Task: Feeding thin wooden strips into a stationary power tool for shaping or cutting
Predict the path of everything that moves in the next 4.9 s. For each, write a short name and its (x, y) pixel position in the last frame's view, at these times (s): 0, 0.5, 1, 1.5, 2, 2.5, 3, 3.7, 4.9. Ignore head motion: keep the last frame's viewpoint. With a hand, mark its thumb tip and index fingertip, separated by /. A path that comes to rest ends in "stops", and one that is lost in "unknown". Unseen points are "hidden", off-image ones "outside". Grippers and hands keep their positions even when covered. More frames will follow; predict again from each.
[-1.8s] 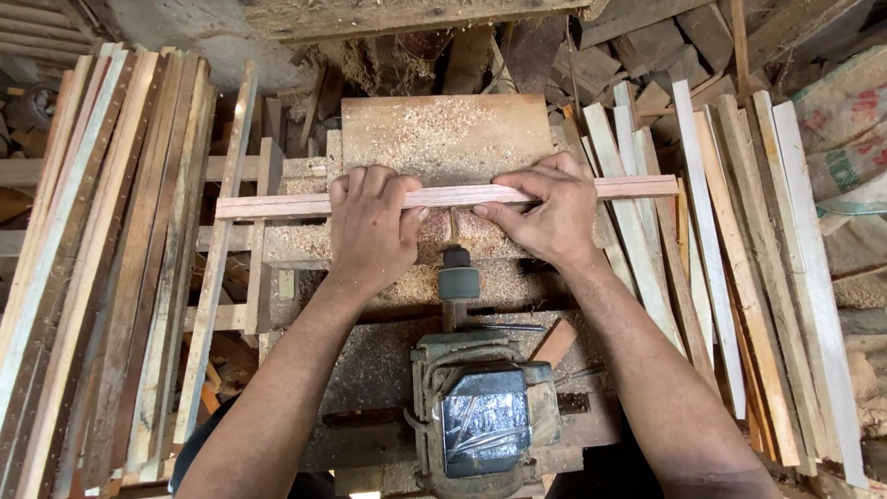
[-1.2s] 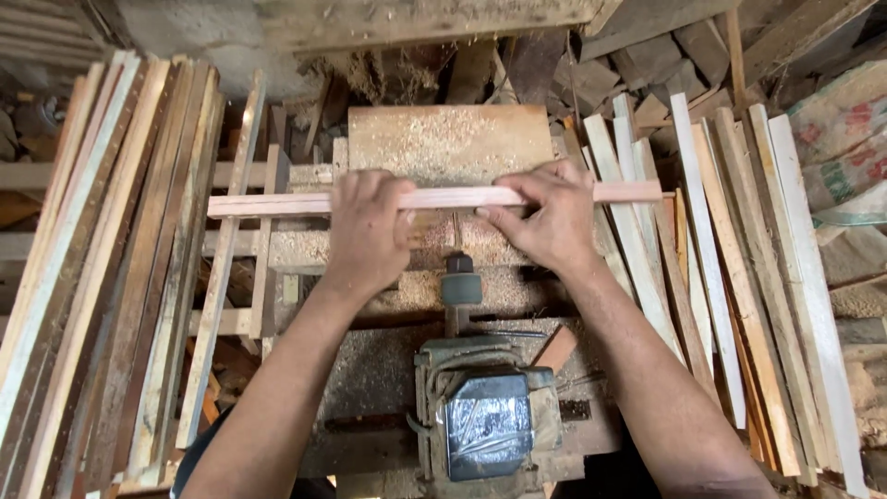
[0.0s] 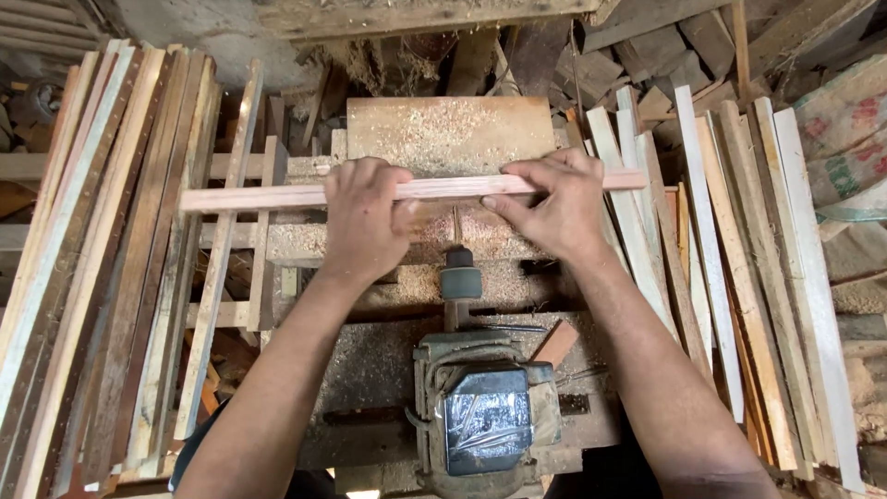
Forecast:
pinkish wooden strip: (414, 190) (407, 197) (405, 203) (383, 196) (383, 203) (364, 196) (359, 199) (358, 203) (337, 204)
left hand: (413, 197)/(409, 184) (426, 203)/(424, 190) (427, 211)/(424, 200) (426, 202)/(425, 188) (424, 209)/(425, 195) (415, 199)/(416, 187) (420, 201)/(418, 191) stops

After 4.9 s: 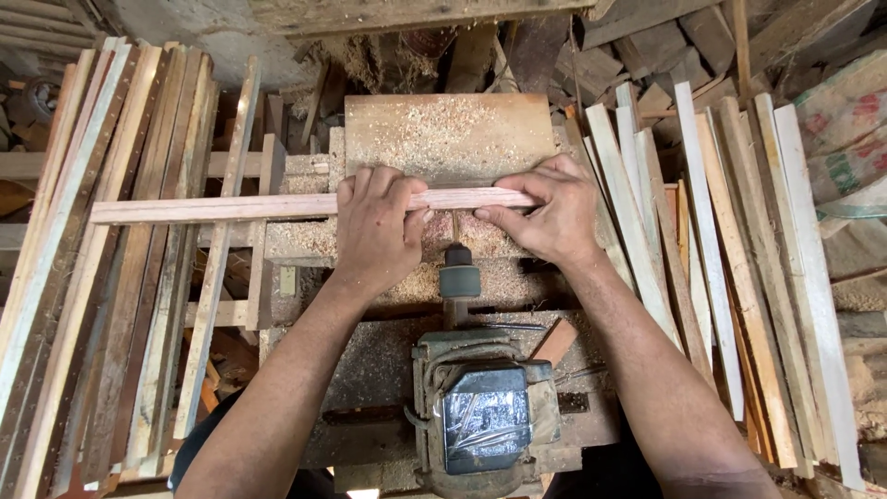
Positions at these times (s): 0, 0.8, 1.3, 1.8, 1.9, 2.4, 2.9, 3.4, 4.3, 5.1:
pinkish wooden strip: (334, 204) (315, 198) (313, 201) (301, 201) (298, 196) (291, 201) (290, 204) (271, 194) (271, 202) (251, 200)
right hand: (486, 208)/(504, 188) (479, 205)/(493, 181) (480, 210)/(494, 188) (486, 199)/(496, 171) (479, 202)/(491, 176) (480, 208)/(489, 183) (477, 210)/(486, 187) (480, 206)/(485, 180) (479, 209)/(485, 187) (480, 201)/(483, 179)

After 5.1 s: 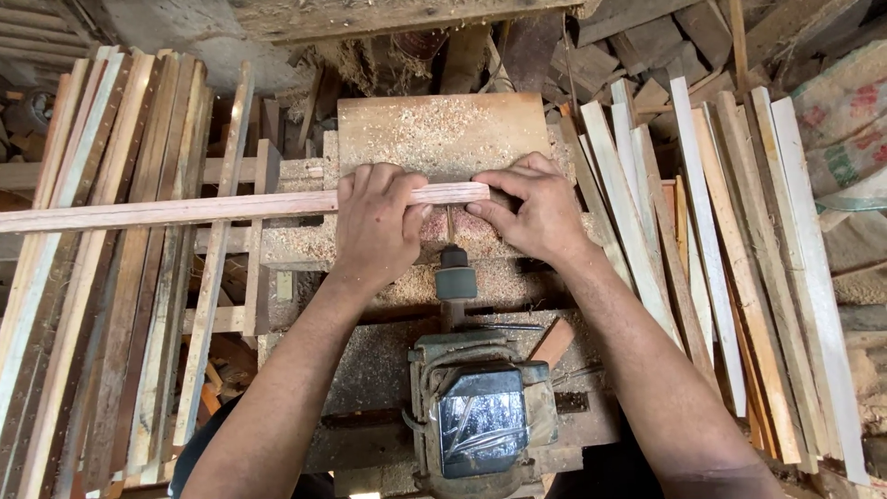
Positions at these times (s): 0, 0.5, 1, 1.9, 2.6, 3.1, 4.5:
pinkish wooden strip: (243, 207) (239, 211) (218, 204) (217, 212) (219, 217) (151, 322) outside
left hand: (423, 199)/(423, 188) (420, 208)/(423, 195) (419, 203)/(424, 183) (421, 210)/(424, 192) (421, 213)/(422, 185) (253, 269)/(229, 239) (63, 309)/outside
right hand: (474, 202)/(476, 179) (474, 208)/(478, 187) (470, 205)/(467, 181) (467, 208)/(463, 187) (465, 208)/(464, 182) (348, 220)/(355, 213) (74, 319)/(76, 302)

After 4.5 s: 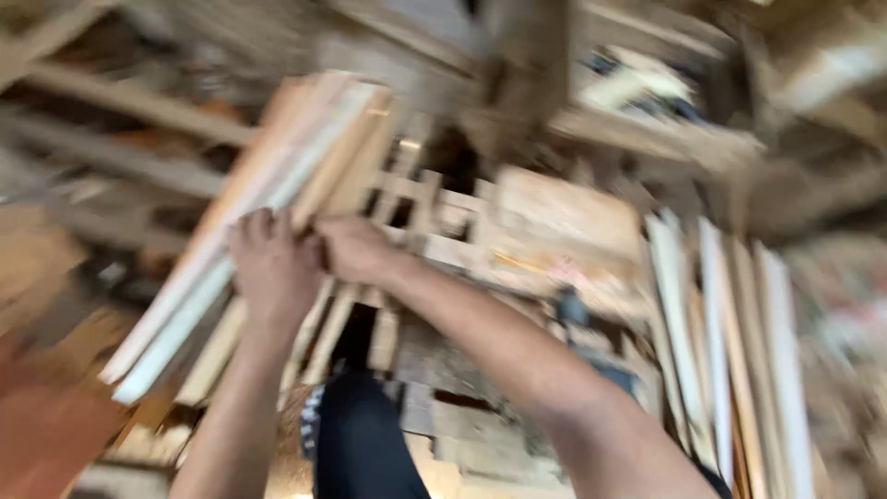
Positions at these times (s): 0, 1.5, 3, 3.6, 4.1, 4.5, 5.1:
pinkish wooden strip: (229, 229) hidden hidden hidden (259, 204) stops
pale yellow wooden strip: hidden (794, 353) (794, 353) (795, 368) (744, 318) (675, 285) (680, 293)
brown wooden strip: hidden (742, 360) (694, 350) stops
left hand: (316, 243)/(290, 214) (731, 390)/(719, 368) (724, 391)/(711, 372) (735, 382)/(718, 367) (741, 287)/(706, 287) (677, 267)/(650, 272) (635, 248)/(616, 234)
right hand: (318, 253)/(314, 241) (765, 394)/(749, 385) (745, 387)/(730, 392) (793, 401)/(766, 417) (774, 397)/(753, 398) (736, 385)/(737, 369) (684, 315)/(700, 294)

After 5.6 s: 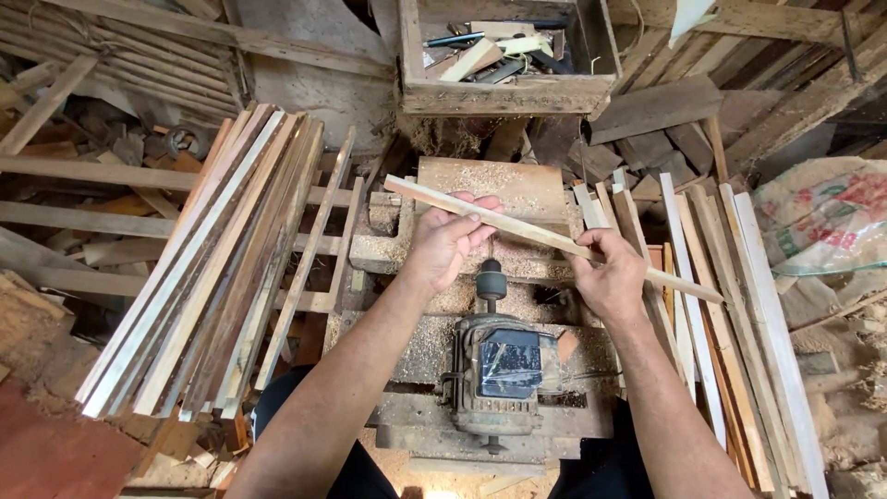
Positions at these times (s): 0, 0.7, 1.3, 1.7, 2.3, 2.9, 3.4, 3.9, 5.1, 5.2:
pale yellow wooden strip: (552, 238) (542, 240) (525, 229) (540, 238) (552, 224) (609, 222) (612, 222) (613, 224) (604, 228) (603, 229)
left hand: (481, 217)/(471, 199) (457, 219)/(450, 208) (428, 204)/(430, 206) (426, 195)/(420, 192) (440, 221)/(442, 212) (477, 224)/(479, 216) (482, 224)/(483, 219) (483, 224)/(483, 221) (474, 225)/(475, 220) (475, 224)/(474, 220)
right hand: (569, 251)/(578, 242) (537, 250)/(543, 234) (517, 236)/(523, 218) (539, 234)/(534, 230) (537, 230)/(537, 215) (512, 225)/(517, 214) stops

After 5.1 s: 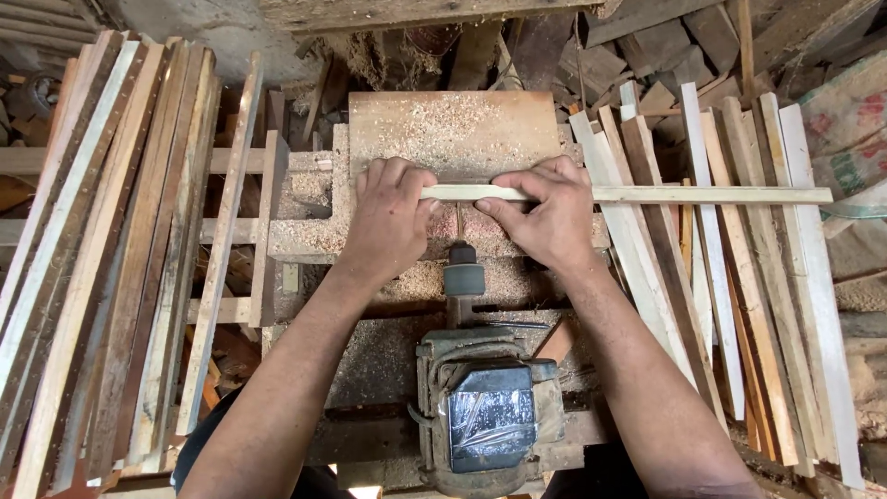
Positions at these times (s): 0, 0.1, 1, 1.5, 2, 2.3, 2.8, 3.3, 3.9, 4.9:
pale yellow wooden strip: (621, 194) (619, 195) (603, 195) (600, 195) (588, 191) (584, 196) (584, 197) (574, 195) (566, 195) (545, 193)

